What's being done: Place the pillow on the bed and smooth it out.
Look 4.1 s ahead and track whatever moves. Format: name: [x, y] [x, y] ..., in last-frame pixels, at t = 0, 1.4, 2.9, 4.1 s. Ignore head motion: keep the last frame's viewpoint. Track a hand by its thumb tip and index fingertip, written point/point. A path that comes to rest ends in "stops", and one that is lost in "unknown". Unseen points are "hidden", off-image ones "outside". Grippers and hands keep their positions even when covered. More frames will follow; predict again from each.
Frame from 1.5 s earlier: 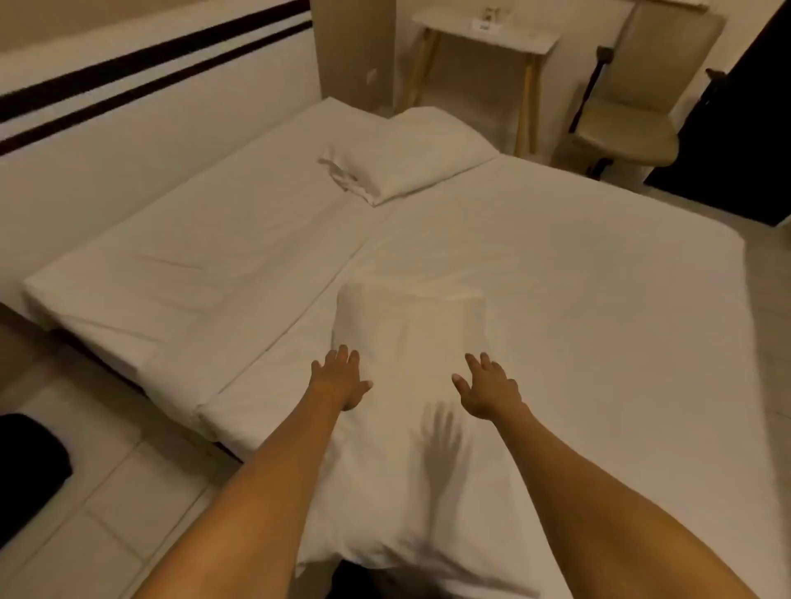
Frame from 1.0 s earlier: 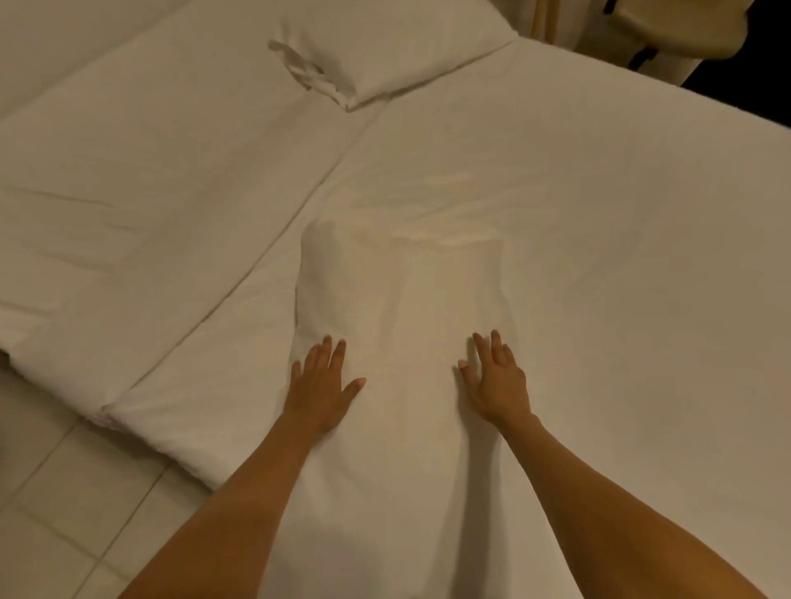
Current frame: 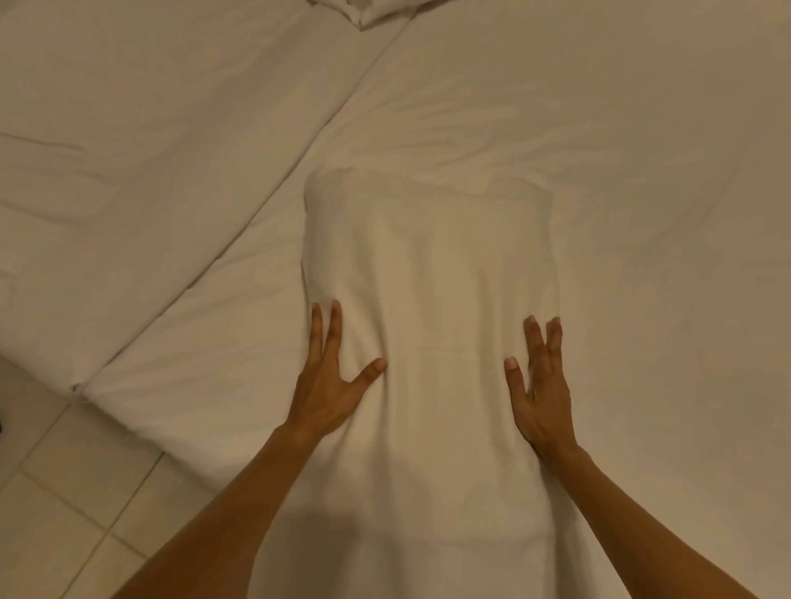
white pillow: [430, 395] [439, 399] hidden outside
left hand: [388, 361]/[335, 297] [441, 406]/[386, 307] unknown
right hand: [508, 354]/[532, 315] [450, 397]/[489, 318] unknown

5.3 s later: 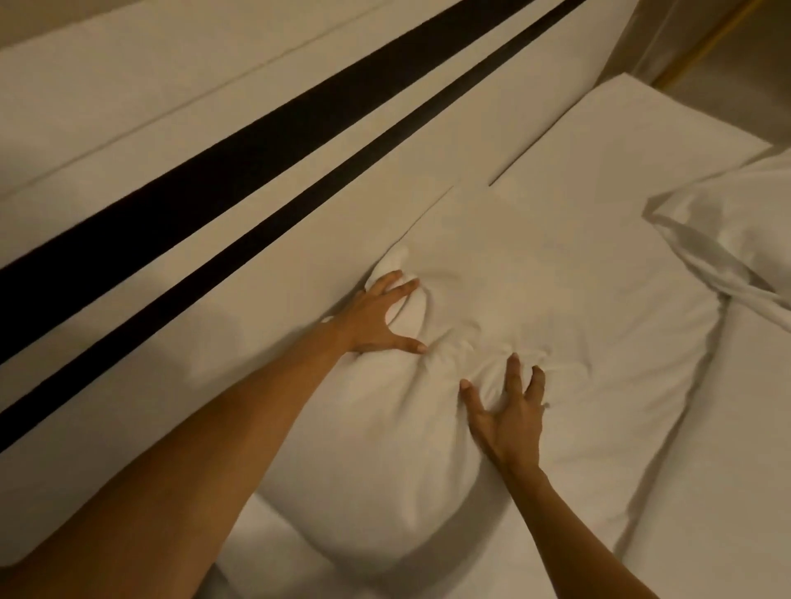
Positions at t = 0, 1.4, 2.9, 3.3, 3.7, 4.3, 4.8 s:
white pillow: [426, 371] [434, 373] [428, 385] [425, 408] [411, 422] [409, 425] [475, 523]
left hand: [424, 348]/[415, 277] [470, 265]/[464, 221] [435, 358]/[434, 314] [323, 420]/[313, 360] [371, 442]/[362, 383] [301, 462]/[277, 408] [434, 478]/[369, 370]
right hand: [464, 380]/[514, 355] [546, 310]/[579, 290] [490, 380]/[517, 357] [514, 495]/[548, 479] [396, 510]/[429, 467] [470, 591]/[506, 549] [685, 542]/[713, 439]

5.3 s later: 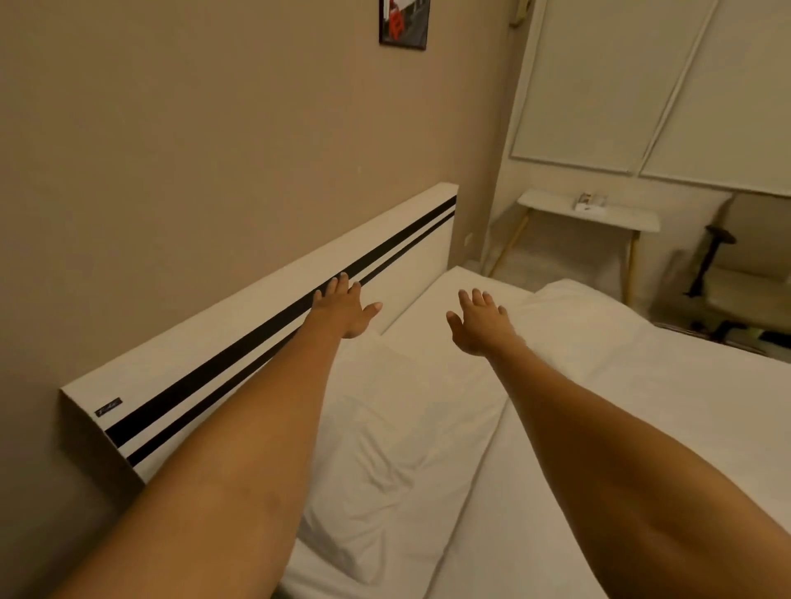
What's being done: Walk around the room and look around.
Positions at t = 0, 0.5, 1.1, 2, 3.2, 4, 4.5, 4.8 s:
left hand: [377, 303]/[354, 279] [495, 323]/[470, 277] outside unknown
right hand: [450, 312]/[464, 290] [619, 344]/[653, 308] unknown

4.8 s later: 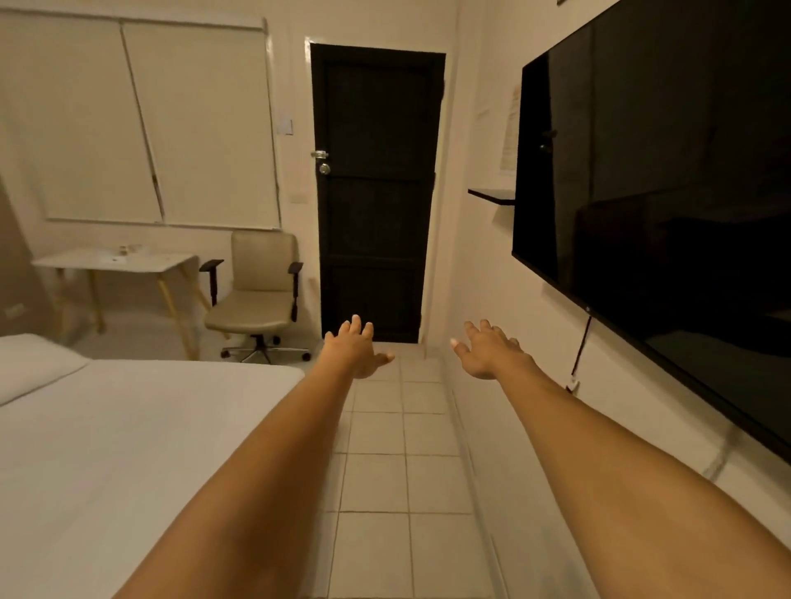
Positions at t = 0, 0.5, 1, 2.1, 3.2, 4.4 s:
left hand: [391, 354]/[369, 317] [367, 278]/[352, 258] [367, 254]/[355, 238] [351, 224]/[340, 216] [267, 225]/[249, 221] [141, 225]/[117, 223]
right hand: [454, 340]/[469, 322] [407, 276]/[419, 265] [399, 251]/[407, 243] [370, 220]/[374, 215] [280, 213]/[276, 209] [152, 215]/[144, 213]

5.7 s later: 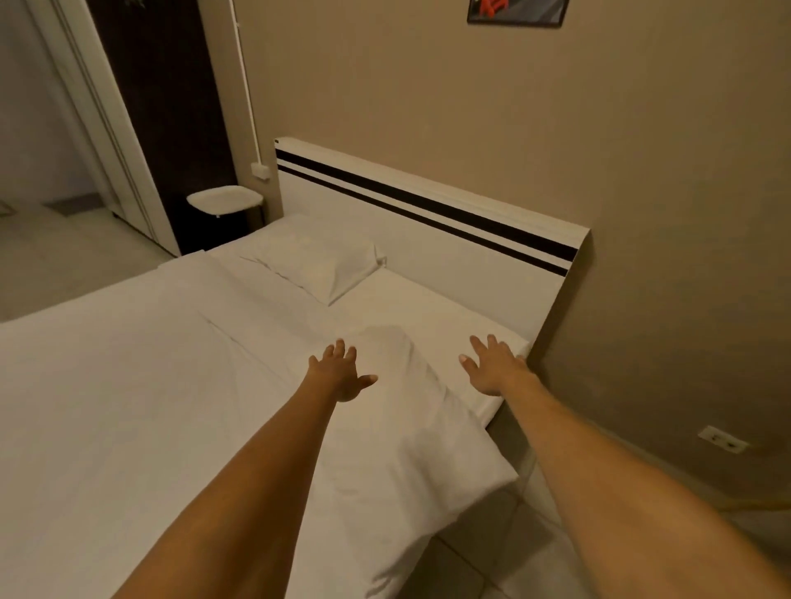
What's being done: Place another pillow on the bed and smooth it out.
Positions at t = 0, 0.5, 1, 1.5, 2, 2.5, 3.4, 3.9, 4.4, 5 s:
white pillow: [395, 438] [395, 438] [395, 438] [395, 438] [386, 415] [384, 409] [391, 410] [388, 412] [395, 398] [418, 322]
left hand: [373, 374]/[350, 341] [375, 379]/[347, 362] [372, 389]/[350, 379] [370, 411]/[349, 399] [356, 411]/[324, 400] [367, 409]/[330, 393] [375, 404]/[334, 387] [368, 414]/[331, 397] [373, 387]/[336, 369] [396, 315]/[364, 290]
right hand: [462, 355]/[473, 336] [435, 344]/[438, 332] [423, 362]/[426, 354] [409, 380]/[412, 368] [409, 378]/[411, 363] [398, 392]/[400, 367] [399, 392]/[401, 364] [404, 398]/[402, 370] [405, 375]/[407, 346] [426, 301]/[424, 277]

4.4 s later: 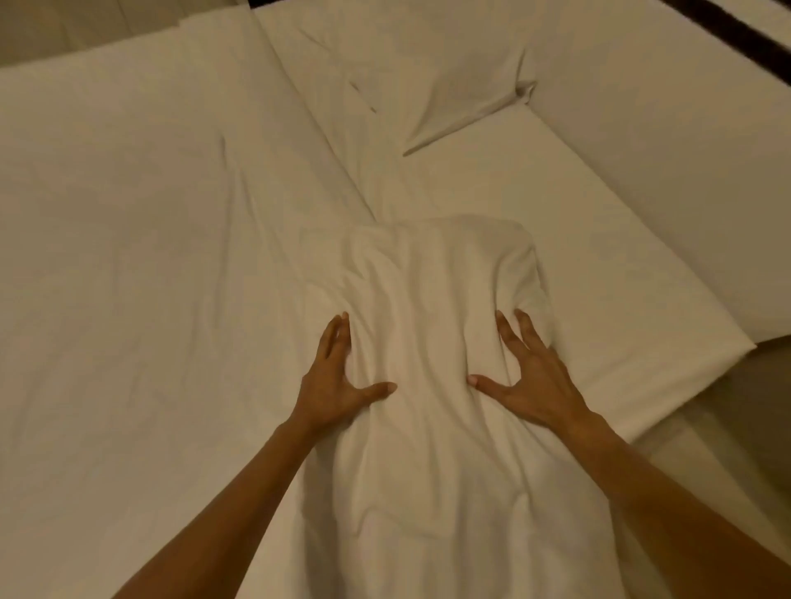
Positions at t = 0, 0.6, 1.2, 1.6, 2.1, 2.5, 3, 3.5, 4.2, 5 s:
white pillow: [435, 408] [520, 331] [594, 242] [565, 232] [553, 213] [552, 231] [555, 226] [534, 223] [551, 231] [552, 245]
left hand: [396, 382]/[343, 311] [495, 282]/[430, 166] [621, 202]/[545, 120] [574, 196]/[520, 141] [567, 197]/[512, 163] [566, 220]/[517, 188] [525, 161]/[486, 152] [500, 157]/[474, 144] [546, 201]/[520, 184] [624, 280]/[593, 254]
right hand: [470, 378]/[501, 309] [612, 259]/[636, 166] [716, 165]/[701, 104] [636, 164]/[629, 123] [593, 157]/[591, 123] [596, 174]/[594, 143] [578, 112]/[569, 96] [524, 130]/[519, 114] [564, 160]/[559, 141] [645, 238]/[639, 218]

